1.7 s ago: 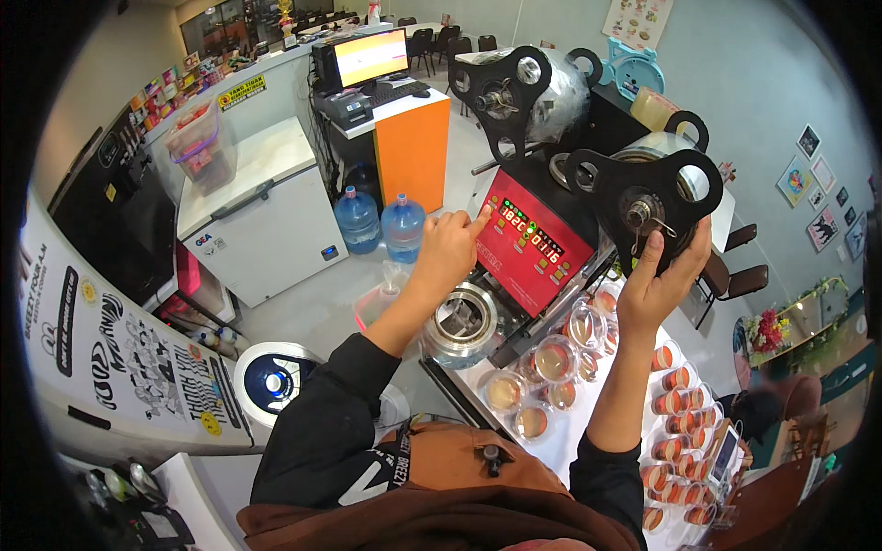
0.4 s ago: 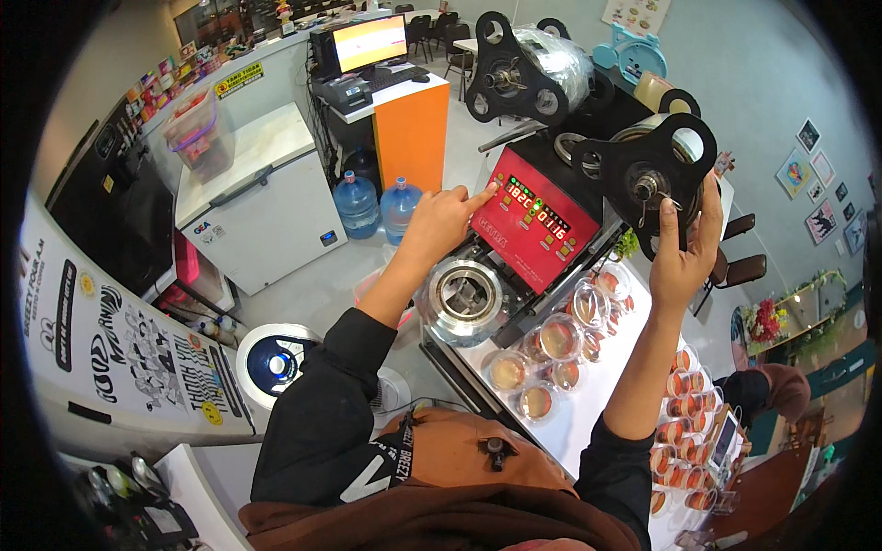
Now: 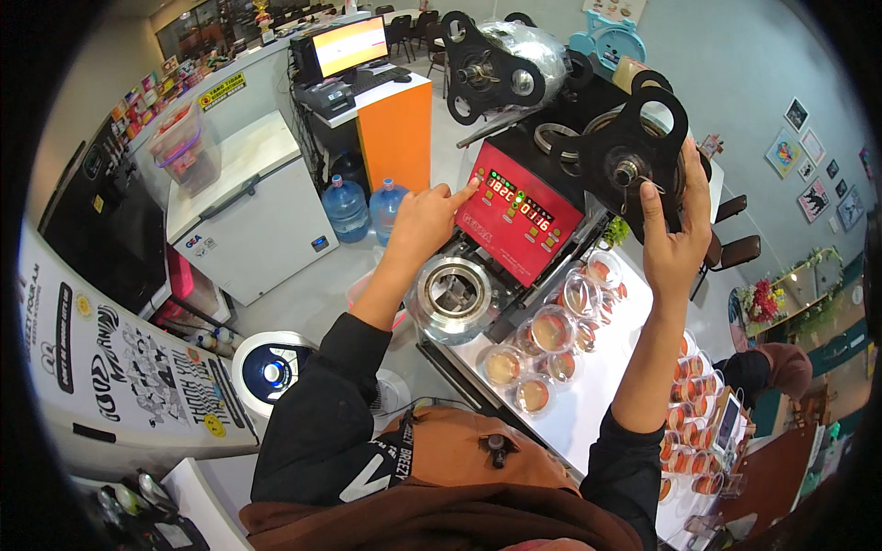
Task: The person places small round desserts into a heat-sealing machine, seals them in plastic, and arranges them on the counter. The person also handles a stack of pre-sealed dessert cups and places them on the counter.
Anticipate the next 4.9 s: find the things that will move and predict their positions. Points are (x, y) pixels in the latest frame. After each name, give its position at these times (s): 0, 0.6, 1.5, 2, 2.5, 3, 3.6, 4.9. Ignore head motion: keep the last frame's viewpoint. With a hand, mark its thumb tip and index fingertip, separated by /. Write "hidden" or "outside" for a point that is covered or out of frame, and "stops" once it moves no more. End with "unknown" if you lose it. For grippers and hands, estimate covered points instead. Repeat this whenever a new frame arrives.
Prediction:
clear dessert cup with orange band: (666, 449) (666, 449) (666, 449) (666, 449) (666, 449) (666, 449) (661, 445) (623, 449)
left hand: (445, 210)/(477, 181) (445, 213)/(477, 180) (453, 211)/(478, 182) (455, 210)/(477, 182) (453, 213)/(477, 183) (437, 218)/(466, 178) (440, 228)/(459, 184) (534, 415)/(548, 415)
right hand: (645, 182)/(682, 143) (700, 147)/(672, 120) (675, 178)/(697, 157) (661, 171)/(691, 145) (652, 172)/(690, 147) (630, 200)/(692, 175) (646, 441)/(660, 442) (619, 458)/(629, 457)

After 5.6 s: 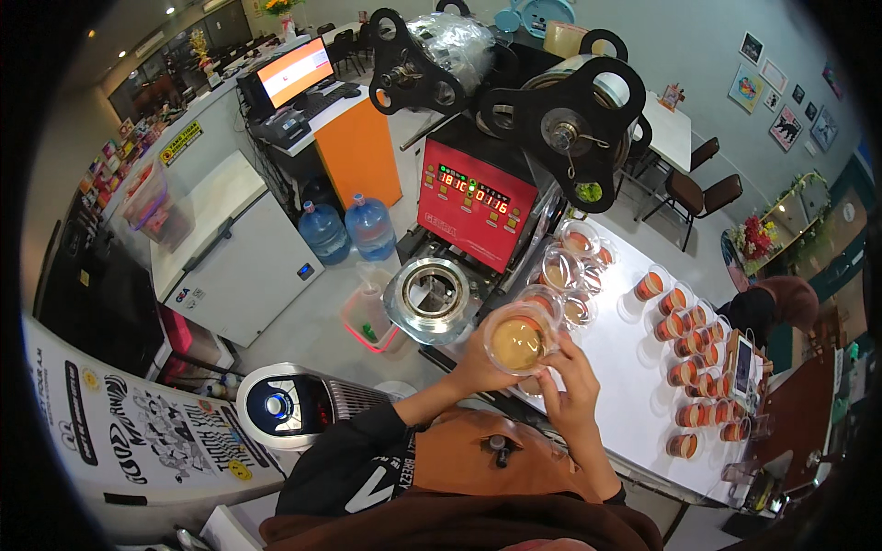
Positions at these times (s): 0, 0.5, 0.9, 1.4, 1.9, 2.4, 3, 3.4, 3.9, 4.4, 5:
clear dessert cup with orange band: (520, 340) (428, 271) (434, 287) (433, 294) (438, 289) (433, 288) (433, 288) (433, 288) (433, 288) hidden hidden
left hand: (537, 370)/(521, 307) (457, 284)/(409, 237) (451, 296)/(393, 240) (431, 321)/(391, 268) (460, 297)/(412, 266) (472, 326)/(471, 296) (379, 285)/(383, 293) (380, 291)/(386, 298) stops
right hand: (540, 371)/(547, 357) (525, 405)/(529, 387) (532, 402)/(536, 385) (520, 392)/(523, 377) (521, 389)/(523, 376) (584, 356)/(585, 363) (588, 365)/(591, 372) stops

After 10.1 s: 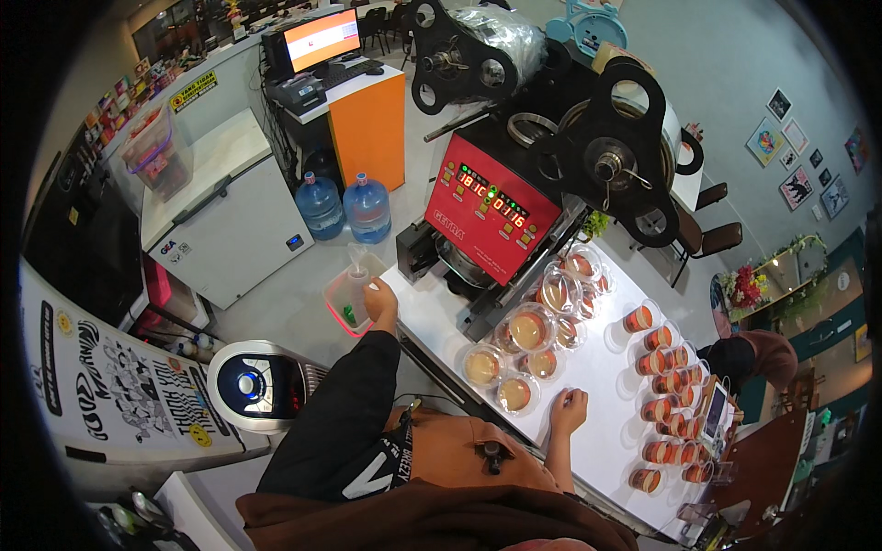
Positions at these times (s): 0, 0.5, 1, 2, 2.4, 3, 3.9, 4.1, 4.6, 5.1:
clear dessert cup with orange band: hidden hidden hidden (454, 263) (437, 278) (424, 292) stops
left hand: (373, 275)/(371, 287) (373, 276)/(371, 287) (373, 275)/(371, 287) (374, 278)/(362, 273) (437, 289)/(417, 260) (434, 316)/(419, 256) (518, 309)/(531, 268) (499, 375)/(515, 366) (423, 351)/(424, 354) (424, 338)/(419, 343)
right hand: (567, 390)/(567, 398) (566, 390)/(568, 398) (567, 391)/(567, 398) (564, 390)/(565, 397) (565, 391)/(565, 398) (564, 389)/(565, 397) (563, 394)/(564, 402) (565, 389)/(566, 397) (566, 391)/(567, 397) (638, 465)/(640, 499)

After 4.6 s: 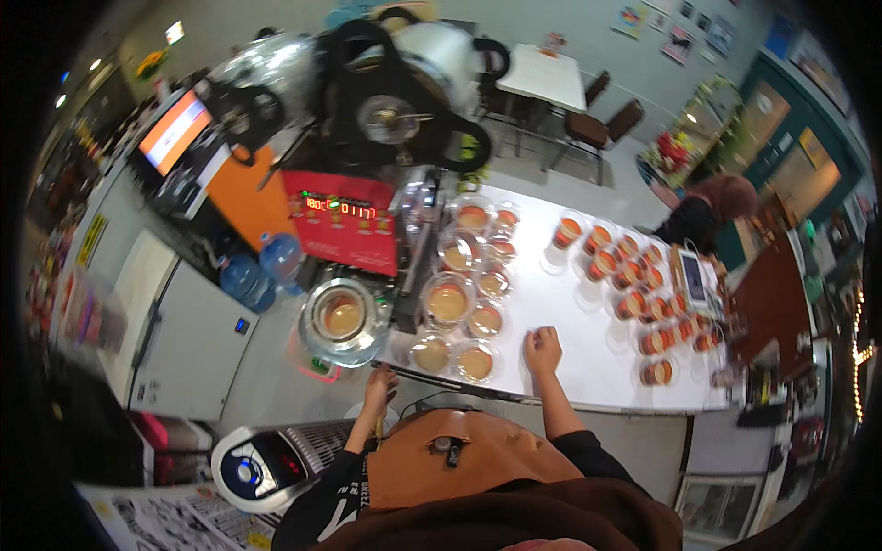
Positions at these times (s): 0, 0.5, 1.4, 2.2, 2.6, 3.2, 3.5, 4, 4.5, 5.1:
clear dessert cup with orange band: (656, 372) (657, 373) (597, 352) (553, 322) stops
left hand: (386, 364)/(390, 366) (380, 352)/(381, 359) (380, 351)/(385, 363) (382, 351)/(386, 364) (388, 358)/(378, 362) (441, 373)/(419, 349) stops
right hand: (533, 333)/(537, 338) (644, 363)/(666, 392) (579, 348)/(609, 343) (531, 334)/(557, 317) stops

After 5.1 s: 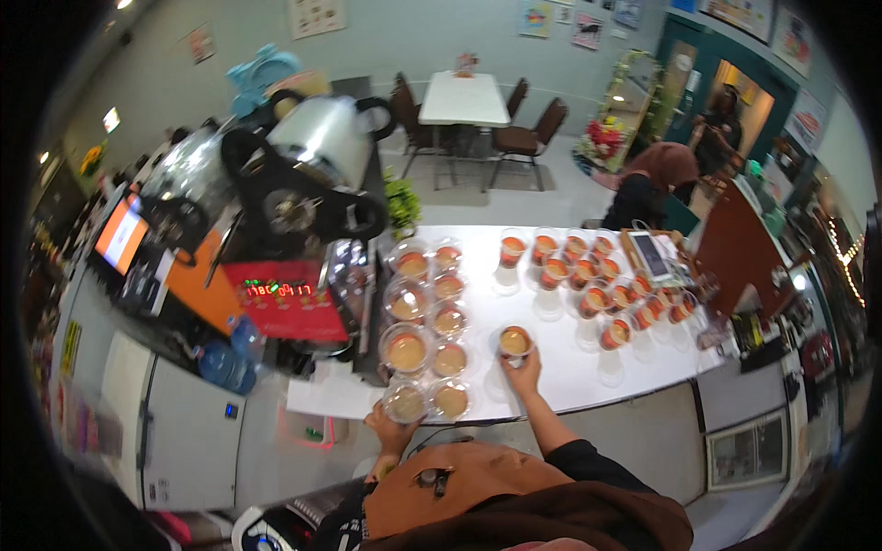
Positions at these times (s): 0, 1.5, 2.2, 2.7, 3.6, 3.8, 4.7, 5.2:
clear dessert cup with orange band: hidden hidden hidden hidden hidden (328, 340) (325, 375) (323, 384)
left hand: (425, 418)/(398, 398) (422, 421)/(398, 403) (421, 420)/(397, 403) (421, 420)/(397, 403) (415, 419)/(394, 400) (374, 400)/(356, 386) (345, 379)/(279, 363) (341, 389)/(279, 366)

